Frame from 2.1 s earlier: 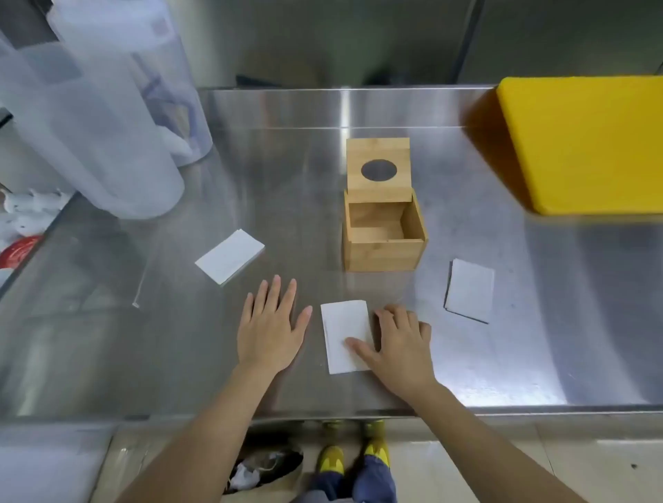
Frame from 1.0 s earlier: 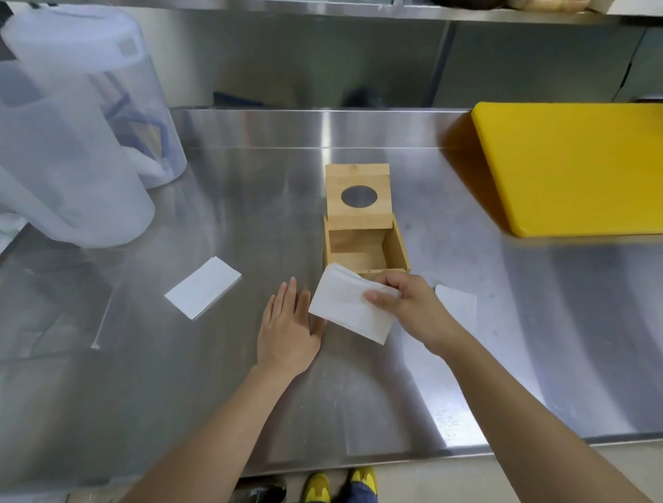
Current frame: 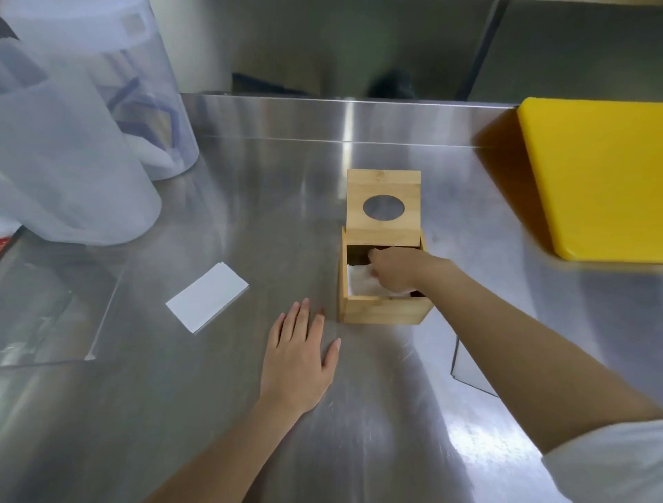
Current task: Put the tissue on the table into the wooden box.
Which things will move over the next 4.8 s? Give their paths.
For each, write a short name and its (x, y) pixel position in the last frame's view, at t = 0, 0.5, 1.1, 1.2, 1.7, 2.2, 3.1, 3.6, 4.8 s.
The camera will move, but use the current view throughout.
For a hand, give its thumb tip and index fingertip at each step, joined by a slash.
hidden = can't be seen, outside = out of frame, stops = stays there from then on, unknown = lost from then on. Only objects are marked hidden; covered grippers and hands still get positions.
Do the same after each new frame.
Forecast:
white folded tissue: (471, 371) (471, 371) (471, 371) (471, 371) (485, 355) (491, 359) (397, 289) (374, 283) (361, 288)
left hand: (332, 338)/(318, 319) (334, 336)/(319, 314) (331, 338)/(315, 315) (331, 337)/(313, 316) (329, 339)/(314, 316) (330, 339)/(315, 316) (332, 337)/(316, 318) (332, 338)/(316, 322) (279, 357)/(260, 322)
right hand: (384, 269)/(379, 276) (383, 270)/(382, 271) (444, 263)/(446, 254) (477, 278)/(489, 271) (473, 342)/(514, 351) (489, 358)/(501, 356) (392, 267)/(392, 273) (379, 269)/(375, 278) (324, 241)/(327, 243)

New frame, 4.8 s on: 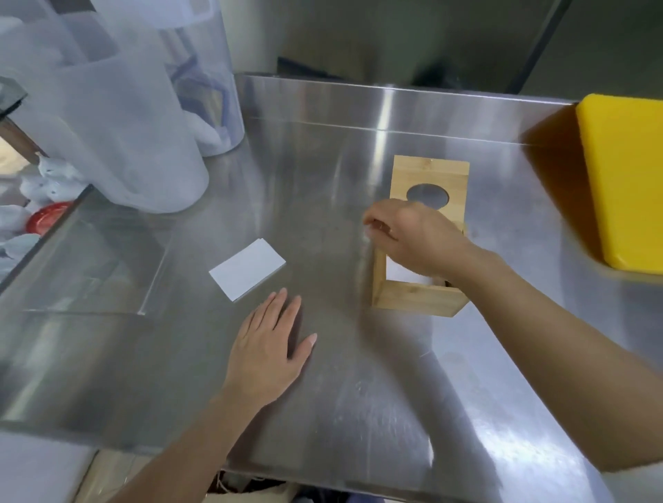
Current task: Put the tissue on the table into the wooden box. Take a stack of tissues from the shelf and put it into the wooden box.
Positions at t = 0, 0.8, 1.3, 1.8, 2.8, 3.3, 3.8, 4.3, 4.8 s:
white folded tissue: (247, 269) (243, 272) (253, 273) (316, 253) (403, 272) (401, 271) (400, 271) (402, 273) hidden
left hand: (312, 332)/(295, 298) (261, 354)/(240, 322) (260, 353)/(240, 321) (296, 337)/(273, 302) (368, 322)/(354, 292) (368, 322)/(354, 292) (367, 323)/(352, 295) (366, 329)/(356, 297) (365, 27)/(372, 17)
right hand: (368, 223)/(370, 225) (245, 264)/(233, 242) (256, 267)/(254, 267) (326, 231)/(330, 241) (417, 265)/(404, 271) (408, 260)/(403, 258) (413, 264)/(399, 266) (409, 270)/(403, 269) (466, 90)/(446, 85)

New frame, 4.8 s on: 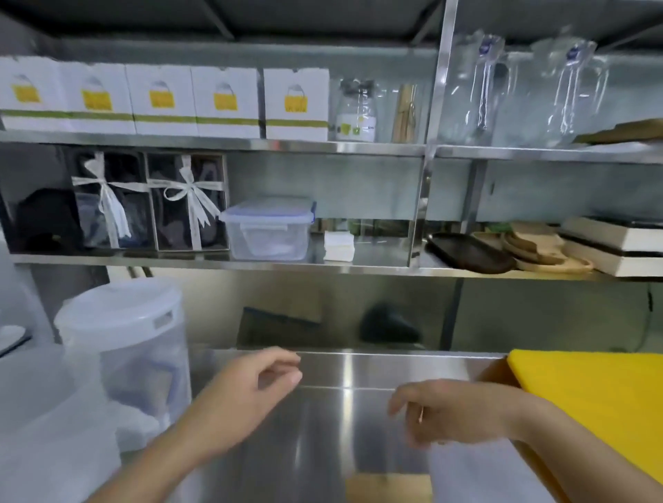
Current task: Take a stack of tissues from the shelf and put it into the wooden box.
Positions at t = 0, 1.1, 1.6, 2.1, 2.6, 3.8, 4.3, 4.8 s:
stack of white tissues: (339, 246) (340, 244) (343, 251) (343, 252) (347, 289) (395, 432) outside outside
left hand: (297, 376)/(303, 366) (347, 261)/(339, 238) (328, 243)/(323, 257) (330, 247)/(339, 268) (327, 265)/(340, 290) (369, 432)/(360, 433) outside outside
right hand: (399, 430)/(381, 414) (342, 245)/(339, 250) (364, 242)/(367, 257) (350, 252)/(352, 257) (364, 278)/(359, 282) (421, 420)/(414, 429) outside outside

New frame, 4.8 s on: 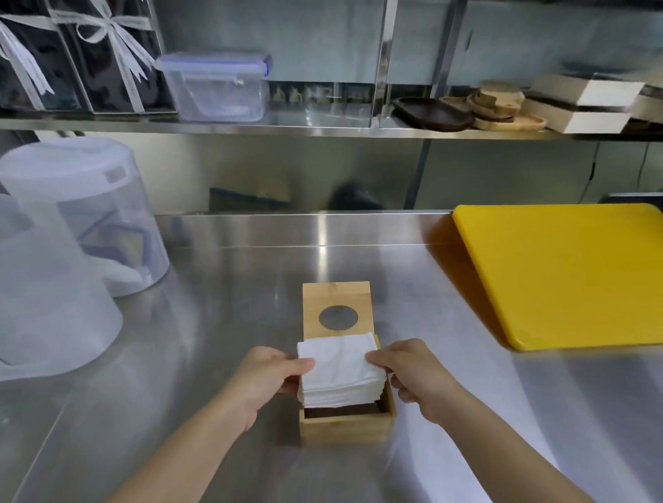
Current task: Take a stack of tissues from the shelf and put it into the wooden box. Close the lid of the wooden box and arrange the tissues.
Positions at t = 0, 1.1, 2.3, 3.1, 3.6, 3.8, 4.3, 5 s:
stack of white tissues: (341, 369) (342, 383) (335, 382) (339, 382) (344, 378) (340, 371) stops
wooden box lid with oval hole: (338, 316) (338, 316) (338, 316) (338, 316) (338, 316) (338, 316) (340, 315) (347, 349)
left hand: (313, 362)/(312, 374) (328, 369)/(319, 351) (319, 387)/(313, 381) (315, 380)/(321, 381) (338, 399)/(337, 387) (312, 338)/(308, 328) (305, 352)/(310, 330) (323, 347)/(337, 345)
right hand: (368, 354)/(380, 366) (365, 366)/(368, 356) (366, 387)/(378, 379) (371, 375)/(362, 367) (366, 387)/(360, 370) (373, 332)/(378, 323) (371, 347)/(368, 329) (369, 335)/(354, 347)

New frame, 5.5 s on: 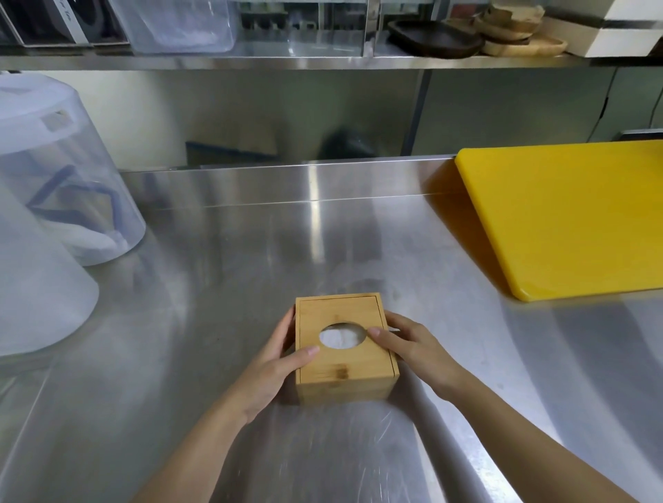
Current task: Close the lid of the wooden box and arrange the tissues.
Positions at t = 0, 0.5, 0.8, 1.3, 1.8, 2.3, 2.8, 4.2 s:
stack of white tissues: (342, 336) (342, 336) hidden hidden hidden hidden (329, 342) (334, 338)
left hand: (324, 350)/(308, 303) (350, 371)/(334, 311) (341, 355)/(330, 304) (320, 342)/(333, 302) (323, 341)/(329, 301) (325, 343)/(336, 304) (326, 343)/(336, 306) (345, 329)/(346, 326)
right hand: (367, 330)/(362, 311) (338, 334)/(334, 334) (326, 329)/(334, 326) (338, 330)/(335, 308) (336, 316)/(340, 319) (332, 331)/(341, 326) (337, 326)/(347, 330) (363, 338)/(367, 343)

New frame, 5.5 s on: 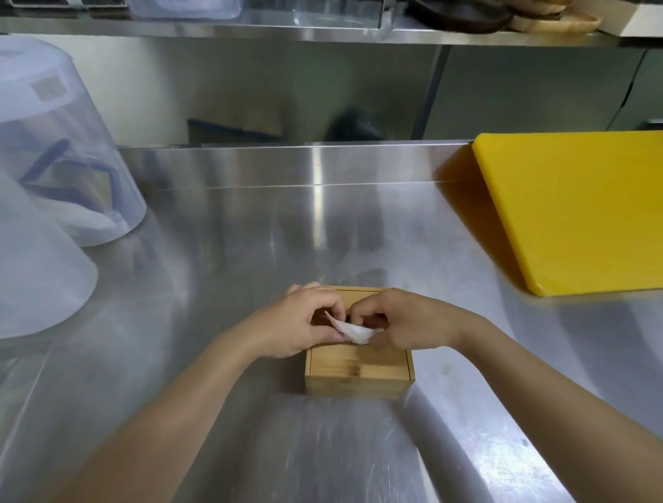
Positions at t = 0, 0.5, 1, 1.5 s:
left hand: (349, 337)/(340, 330) (343, 327)/(338, 323) (344, 314)/(346, 319) (343, 307)/(348, 313)
right hand: (369, 341)/(363, 343) (359, 337)/(357, 335) (368, 321)/(365, 322) (367, 323)/(371, 325)

